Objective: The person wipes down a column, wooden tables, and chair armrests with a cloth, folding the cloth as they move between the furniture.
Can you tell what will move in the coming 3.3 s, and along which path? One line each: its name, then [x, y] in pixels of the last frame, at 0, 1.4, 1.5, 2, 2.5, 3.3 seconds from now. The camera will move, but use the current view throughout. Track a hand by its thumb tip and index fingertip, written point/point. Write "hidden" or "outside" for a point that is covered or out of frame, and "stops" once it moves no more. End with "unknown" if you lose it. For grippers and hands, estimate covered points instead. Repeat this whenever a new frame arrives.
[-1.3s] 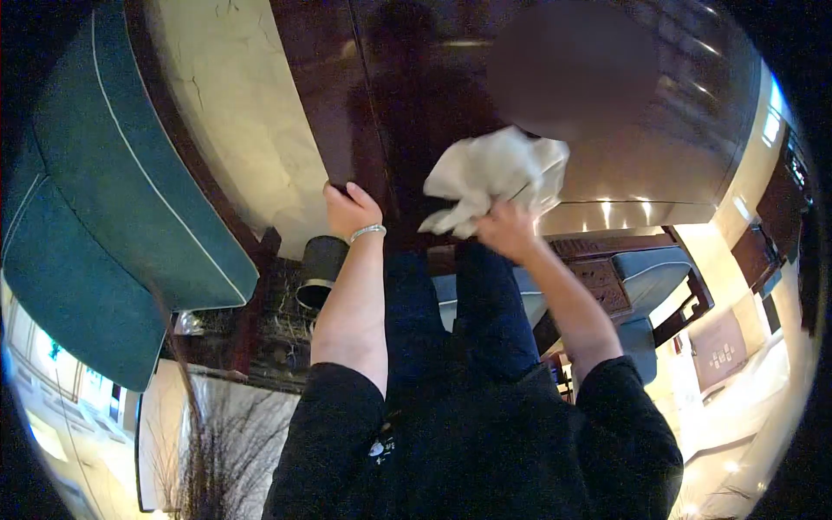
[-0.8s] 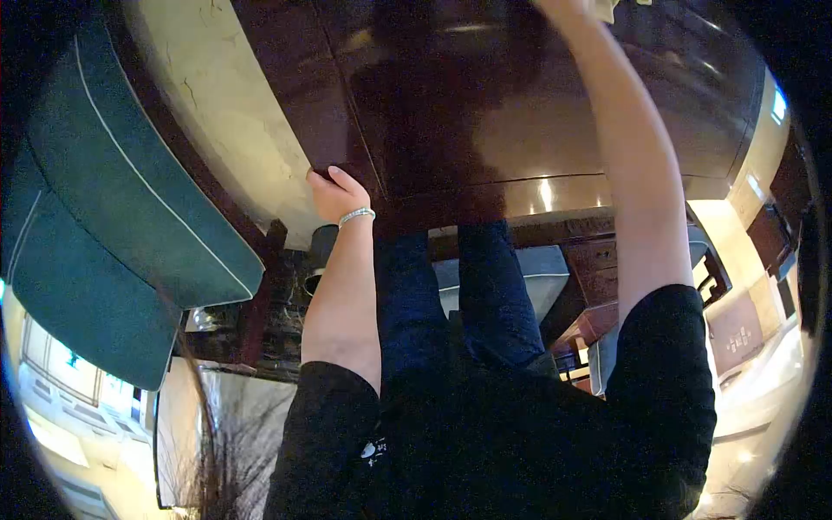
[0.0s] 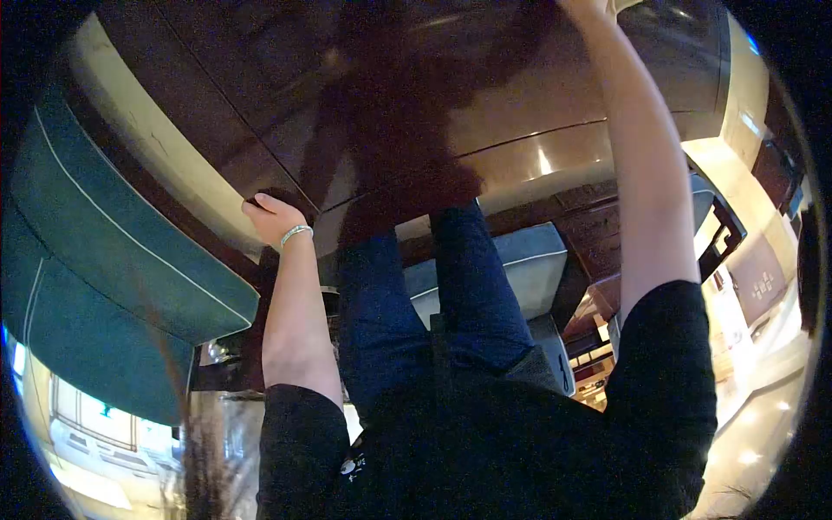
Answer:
off-white cleaning cloth: hidden [536, 109] [490, 81] [344, 211] [545, 119] [270, 73]
left hand: [258, 195]/[249, 203] [191, 312]/[199, 311] [206, 319]/[215, 320] [229, 294]/[238, 300] [228, 293]/[232, 295] [124, 295]/[127, 296]
right hand: outside [481, 87]/[519, 82] [414, 70]/[453, 54] [347, 265]/[336, 256] [488, 126]/[522, 118] [217, 80]/[257, 71]

